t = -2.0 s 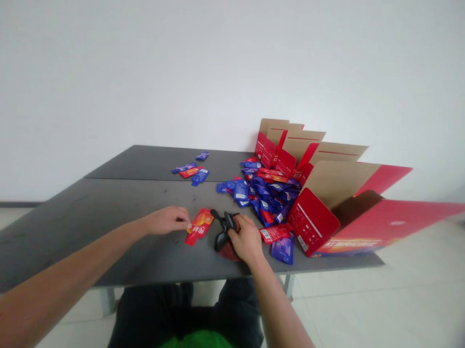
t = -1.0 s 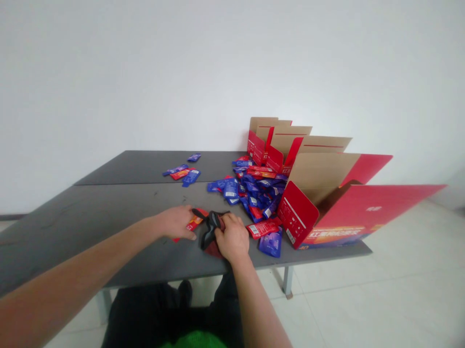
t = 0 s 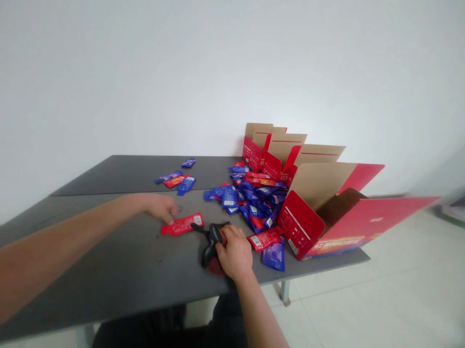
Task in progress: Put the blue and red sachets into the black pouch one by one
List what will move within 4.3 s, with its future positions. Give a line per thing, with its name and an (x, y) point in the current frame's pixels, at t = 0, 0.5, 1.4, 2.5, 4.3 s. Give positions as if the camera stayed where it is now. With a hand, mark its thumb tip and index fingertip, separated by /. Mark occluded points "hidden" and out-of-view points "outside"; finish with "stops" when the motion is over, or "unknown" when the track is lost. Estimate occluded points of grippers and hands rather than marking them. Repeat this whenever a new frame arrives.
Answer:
black and maroon fabric pouch: (214, 248) (182, 232) (187, 225) (187, 230) (185, 232)
right hand: (222, 241)/(218, 235) (188, 227)/(188, 222) (191, 219)/(192, 218) (191, 220)/(192, 222) (192, 220)/(192, 222)

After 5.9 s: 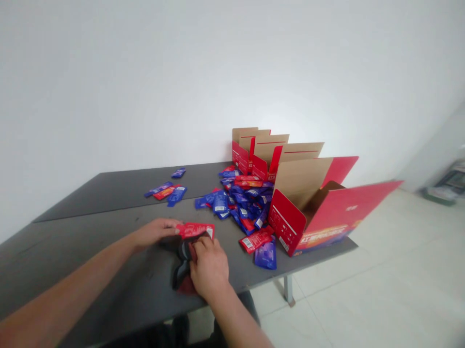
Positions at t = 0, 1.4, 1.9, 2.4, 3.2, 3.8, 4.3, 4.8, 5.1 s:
black and maroon fabric pouch: (186, 266) hidden hidden hidden (169, 269) (152, 274) (178, 258) (180, 254) (195, 253)
red sachet: (195, 231) (218, 200) stops
blue sachet: (160, 189) (160, 189) (162, 187) (154, 193) (151, 267) (157, 266) (163, 264) (163, 263) (176, 258)

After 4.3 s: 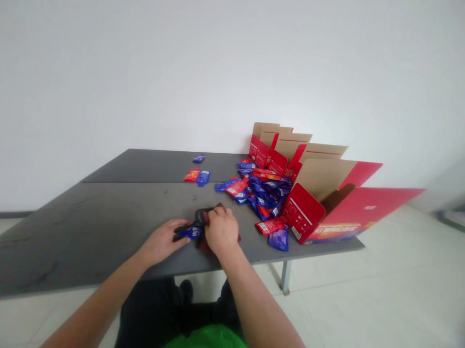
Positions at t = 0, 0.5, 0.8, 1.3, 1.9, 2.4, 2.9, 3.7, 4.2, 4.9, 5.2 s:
black and maroon fabric pouch: (204, 229) (206, 226) (217, 229) (222, 228) (224, 226) (222, 228) (221, 222) (221, 228) (217, 233) (235, 245) (234, 246)
blue sachet: (190, 233) (191, 232) (201, 230) (203, 230) (203, 232) (202, 232) (202, 232) (204, 230) (201, 230) (208, 230) (209, 230)
left hand: (188, 239)/(192, 231) (189, 236)/(192, 232) (189, 234)/(192, 234) (189, 234)/(191, 234) (189, 234)/(190, 234) (189, 234)/(189, 235) (189, 234)/(189, 235) (189, 235)/(190, 236) (189, 235)/(190, 235) (175, 247)/(185, 238) (193, 239)/(198, 229)
right hand: (210, 219)/(212, 222) (211, 214)/(214, 218) (219, 220)/(221, 223) (222, 220)/(223, 223) (224, 215)/(225, 218) (225, 217)/(226, 219) (225, 214)/(225, 216) (222, 218)/(223, 222) (219, 222)/(220, 225) (245, 239)/(241, 234) (244, 239)/(240, 234)

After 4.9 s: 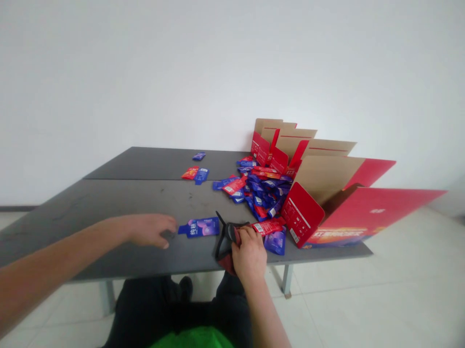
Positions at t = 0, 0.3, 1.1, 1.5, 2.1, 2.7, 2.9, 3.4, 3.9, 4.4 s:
black and maroon fabric pouch: (228, 246) (227, 246) (228, 246) (228, 244) (184, 248) (199, 233) (191, 239) (185, 240) (177, 242) (177, 247)
blue sachet: (202, 228) (202, 228) (209, 215) (211, 209) (211, 209) (181, 229) (174, 229) (171, 232) (161, 248) (162, 247)
left hand: (167, 245)/(177, 236) (185, 237)/(191, 227) (196, 217)/(194, 223) (205, 214)/(202, 219) (177, 226)/(180, 224) (172, 232)/(179, 224) (166, 234)/(173, 227) (180, 235)/(176, 233) (177, 236)/(182, 230) (177, 234)/(181, 232)
right hand: (239, 240)/(235, 234) (238, 240)/(235, 234) (239, 241)/(235, 233) (236, 234)/(233, 229) (190, 232)/(186, 230) (203, 220)/(205, 222) (198, 225)/(201, 226) (193, 224)/(196, 227) (183, 236)/(183, 231) (183, 234)/(185, 231)

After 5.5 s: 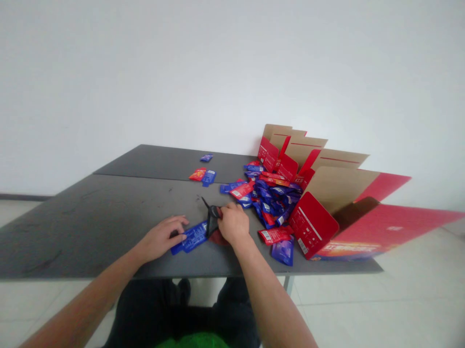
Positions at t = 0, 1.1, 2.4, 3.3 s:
black and maroon fabric pouch: (215, 224) (214, 226) (198, 241) (196, 232)
right hand: (218, 212)/(219, 216) (220, 216)/(220, 217) (202, 228)/(204, 227) (201, 219)/(203, 219)

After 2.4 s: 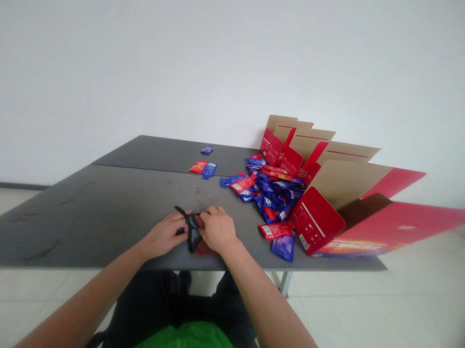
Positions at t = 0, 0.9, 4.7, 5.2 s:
black and maroon fabric pouch: (197, 234) (195, 225) (217, 226) (214, 250)
blue sachet: (207, 150) (207, 150) (185, 143) (196, 216)
left hand: (191, 233)/(187, 236) (190, 234)/(188, 235) (184, 155)/(181, 158) (196, 216)/(190, 217)
right hand: (201, 222)/(204, 220) (200, 212)/(203, 213) (213, 232)/(213, 229) (211, 239)/(214, 236)

